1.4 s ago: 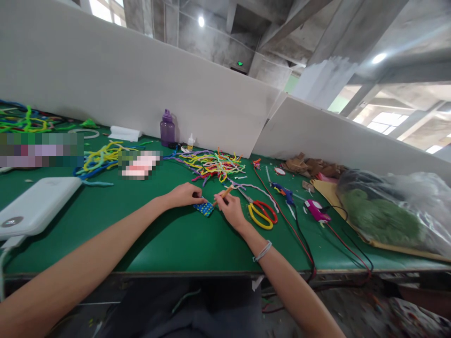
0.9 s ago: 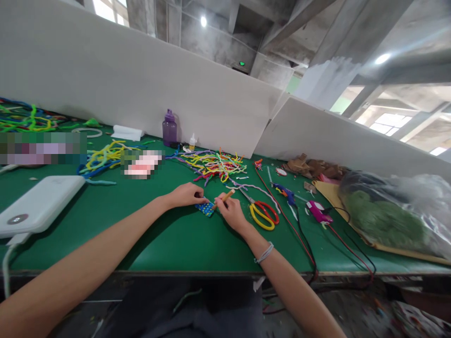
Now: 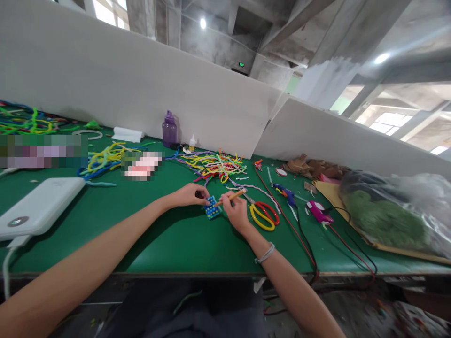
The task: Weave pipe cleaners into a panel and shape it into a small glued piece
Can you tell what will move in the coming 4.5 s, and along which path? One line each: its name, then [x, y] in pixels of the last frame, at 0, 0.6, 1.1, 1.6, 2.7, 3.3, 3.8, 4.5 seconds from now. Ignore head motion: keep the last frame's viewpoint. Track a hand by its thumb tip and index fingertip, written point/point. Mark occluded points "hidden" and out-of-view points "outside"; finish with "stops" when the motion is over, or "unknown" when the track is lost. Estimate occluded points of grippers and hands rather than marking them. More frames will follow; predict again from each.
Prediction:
blue woven pipe cleaner panel: [212, 208] [214, 201] [215, 201] [214, 201] [209, 197] stops
left hand: [210, 204]/[208, 201] [204, 199]/[212, 201] [209, 205]/[211, 201] [210, 206]/[212, 200] [209, 202]/[209, 196] [206, 199]/[208, 194] [209, 199]/[210, 191] [209, 209]/[209, 195]
right hand: [224, 196]/[222, 202] [232, 189]/[228, 196] [223, 194]/[221, 199] [226, 190]/[223, 196] [224, 195]/[222, 199] [217, 201]/[213, 202] [221, 196]/[216, 195] [220, 198]/[215, 201]

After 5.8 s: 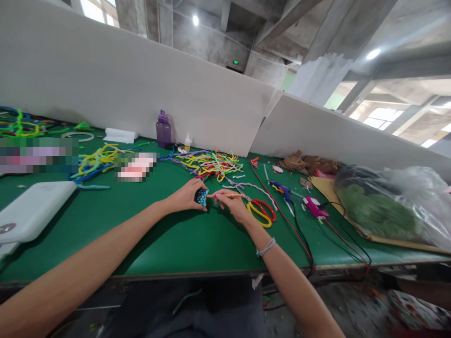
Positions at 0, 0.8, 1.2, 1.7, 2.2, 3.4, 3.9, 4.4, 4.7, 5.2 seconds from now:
right hand: [218, 195]/[212, 197] [219, 193]/[214, 192] [221, 191]/[218, 192] [223, 190]/[220, 191] [225, 188]/[222, 189] [222, 192]/[219, 196] [222, 192]/[219, 195] [224, 189]/[220, 193] stops

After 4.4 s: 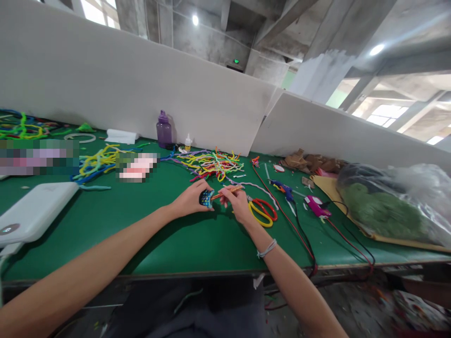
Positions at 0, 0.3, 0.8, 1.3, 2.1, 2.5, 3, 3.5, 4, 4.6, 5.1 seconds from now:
orange pencil: [226, 192] [226, 193] [228, 191] [236, 186] [221, 196] [224, 193] [243, 188] [232, 193] [230, 190] [223, 199] [222, 199]
left hand: [214, 211]/[212, 193] [214, 212]/[212, 195] [213, 210]/[210, 192] [212, 197]/[215, 197] [209, 186]/[217, 202] [210, 189]/[218, 201] [212, 192]/[218, 202] [212, 195]/[218, 206] [208, 187]/[219, 204] [208, 190]/[216, 205] [208, 191]/[217, 205]
right hand: [224, 189]/[220, 193] [223, 190]/[219, 193] [225, 189]/[221, 190] [243, 179]/[237, 185] [214, 201]/[214, 198] [216, 199]/[217, 199] [236, 184]/[228, 187] [228, 186]/[220, 195] [239, 181]/[239, 185] [222, 197]/[228, 203] [221, 197]/[229, 203]

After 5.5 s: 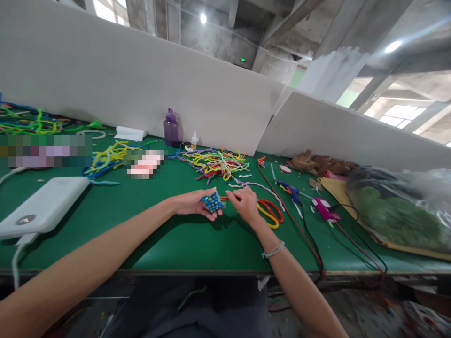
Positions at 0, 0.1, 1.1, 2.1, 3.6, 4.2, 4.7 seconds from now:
blue woven pipe cleaner panel: [213, 203] [213, 201] [211, 204] [212, 204] [213, 210] [214, 212] [212, 200]
orange pencil: [228, 199] [227, 199] [224, 201] [224, 200] [224, 206] [225, 204] [240, 179]
left hand: [216, 188]/[224, 208] [215, 186]/[225, 211] [214, 186]/[223, 213] [216, 190]/[223, 209] [222, 198]/[225, 213] [221, 206]/[227, 218] [216, 195]/[223, 204]
right hand: [227, 193]/[236, 205] [228, 193]/[237, 204] [225, 199]/[234, 203] [223, 193]/[234, 205] [228, 198]/[235, 203] [229, 193]/[237, 198] [246, 172]/[251, 180]

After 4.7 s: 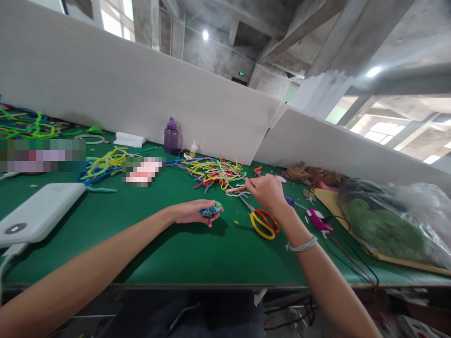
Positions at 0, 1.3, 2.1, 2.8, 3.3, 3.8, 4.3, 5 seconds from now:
blue woven pipe cleaner panel: [211, 210] [213, 199] [214, 209] [218, 202] stops
orange pencil: [239, 190] hidden [248, 207] stops
left hand: [215, 204]/[222, 214] [218, 198]/[221, 191] [216, 218]/[222, 201] [219, 210]/[222, 190] [213, 207]/[220, 194] [211, 206]/[222, 195] [211, 207]/[220, 199] [214, 207]/[222, 193]
right hand: [244, 182]/[249, 190] [216, 205]/[216, 197] [217, 209]/[215, 208] [222, 205]/[220, 204] [219, 207]/[217, 198] [221, 206]/[217, 200] [217, 208]/[215, 202] [220, 205]/[218, 201]

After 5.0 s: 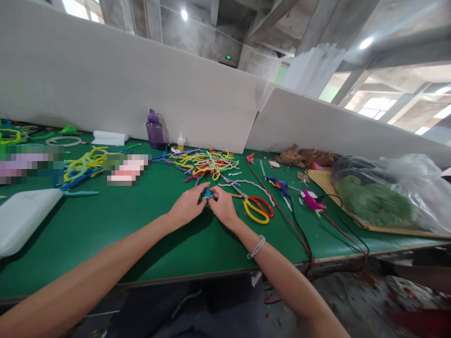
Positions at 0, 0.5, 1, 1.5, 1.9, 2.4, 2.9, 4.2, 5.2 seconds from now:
left hand: [205, 199]/[212, 184] [210, 203]/[212, 190] [210, 202]/[209, 198] [210, 199]/[210, 200] [208, 190]/[211, 193] [208, 192]/[213, 192] [205, 201]/[211, 191] [205, 202]/[210, 195] [205, 201]/[211, 190]
right hand: [211, 196]/[208, 192] [214, 199]/[210, 193] [210, 199]/[209, 193] [210, 197]/[209, 194] [215, 187]/[214, 195] [211, 193]/[215, 202] [213, 191]/[216, 198] [211, 199]/[213, 196] [211, 200]/[209, 198]

